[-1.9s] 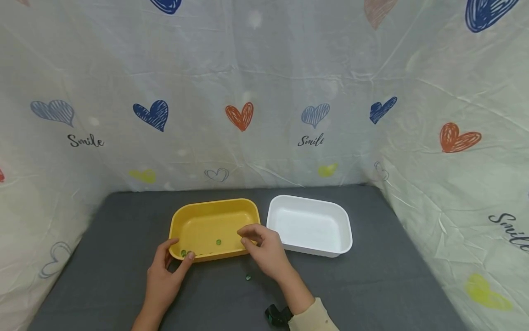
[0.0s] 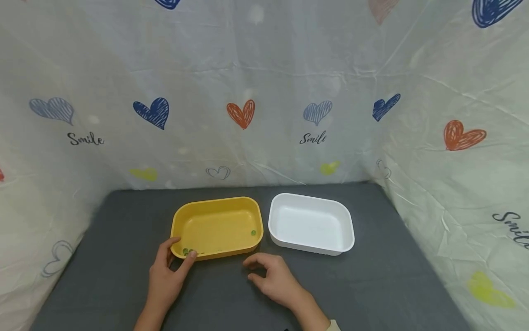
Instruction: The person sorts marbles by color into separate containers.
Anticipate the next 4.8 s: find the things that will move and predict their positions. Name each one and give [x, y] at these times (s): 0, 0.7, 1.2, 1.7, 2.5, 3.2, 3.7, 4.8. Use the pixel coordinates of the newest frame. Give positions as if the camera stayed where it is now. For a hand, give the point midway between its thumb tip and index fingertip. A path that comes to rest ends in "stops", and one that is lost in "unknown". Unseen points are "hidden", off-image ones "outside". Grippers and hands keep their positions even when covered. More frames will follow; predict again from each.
green glass marble: [249, 277] [249, 277] [251, 276] [251, 274] [251, 271] [254, 269] [260, 261] [256, 239]
right hand: [243, 272] [243, 276] [244, 276] [243, 273] [245, 270] [247, 267] [253, 260] [250, 239]

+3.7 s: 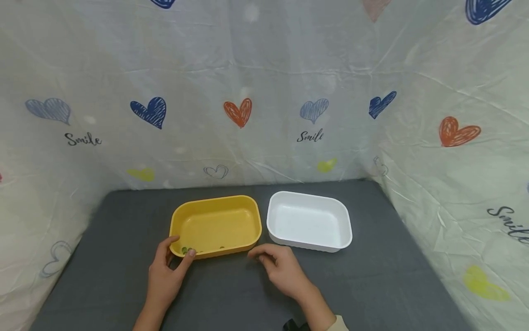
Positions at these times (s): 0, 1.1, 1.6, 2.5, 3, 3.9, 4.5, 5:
green glass marble: [258, 257] [253, 236] [241, 231] [244, 229] [213, 221] stops
left hand: [184, 243] [184, 243] [185, 243] [184, 243] [184, 243] [184, 243] [198, 260] [260, 271]
right hand: [251, 258] [249, 237] [236, 233] [241, 233] [244, 233] [260, 234] [299, 232] [336, 231]

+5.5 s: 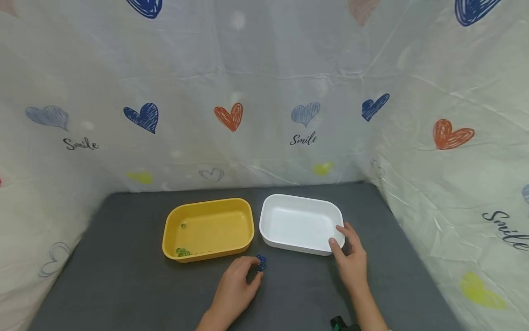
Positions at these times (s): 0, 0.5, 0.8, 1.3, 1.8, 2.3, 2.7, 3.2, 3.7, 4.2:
blue glass marble: [260, 270] [260, 270] [260, 271] [261, 271] [263, 266] [268, 260] [275, 242] [280, 220] [282, 216] [291, 212]
left hand: [260, 269] [261, 272] [261, 273] [262, 274] [262, 270] [267, 264] [273, 248] [278, 225] [280, 219] [277, 217]

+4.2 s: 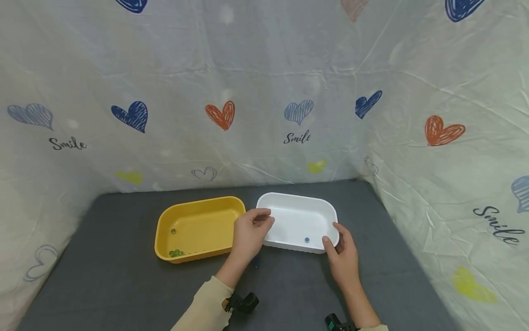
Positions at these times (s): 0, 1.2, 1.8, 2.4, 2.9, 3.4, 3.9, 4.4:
left hand: [271, 216] [264, 241] [255, 258] [252, 260] [252, 262] stops

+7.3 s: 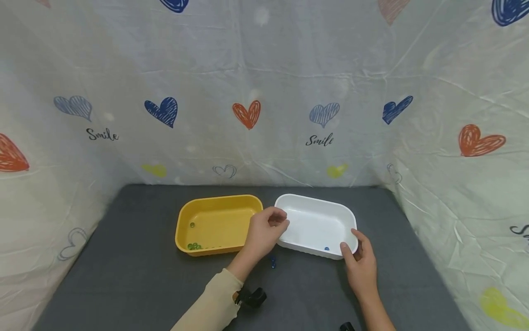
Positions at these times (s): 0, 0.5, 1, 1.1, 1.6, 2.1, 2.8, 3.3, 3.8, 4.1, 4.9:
blue glass marble: hidden hidden hidden hidden [272, 258] [272, 258] [271, 257] [274, 258] [282, 245] [290, 234] [295, 222]
left hand: [286, 220] [284, 235] [277, 252] [276, 254] [271, 257] [269, 258] [270, 259] [274, 260] [283, 248] [290, 234] [295, 221]

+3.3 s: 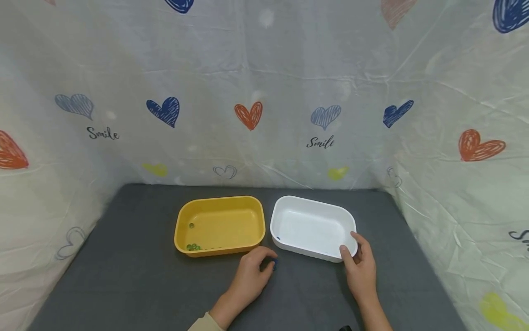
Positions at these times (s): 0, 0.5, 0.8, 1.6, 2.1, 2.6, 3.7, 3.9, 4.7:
blue glass marble: [274, 259] [283, 247] [291, 235] [297, 224] [320, 250] [320, 250] [320, 250] [320, 250] hidden
left hand: [274, 262] [283, 250] [290, 236] [295, 223] [296, 223] [295, 224] [286, 238] [282, 248] [273, 262]

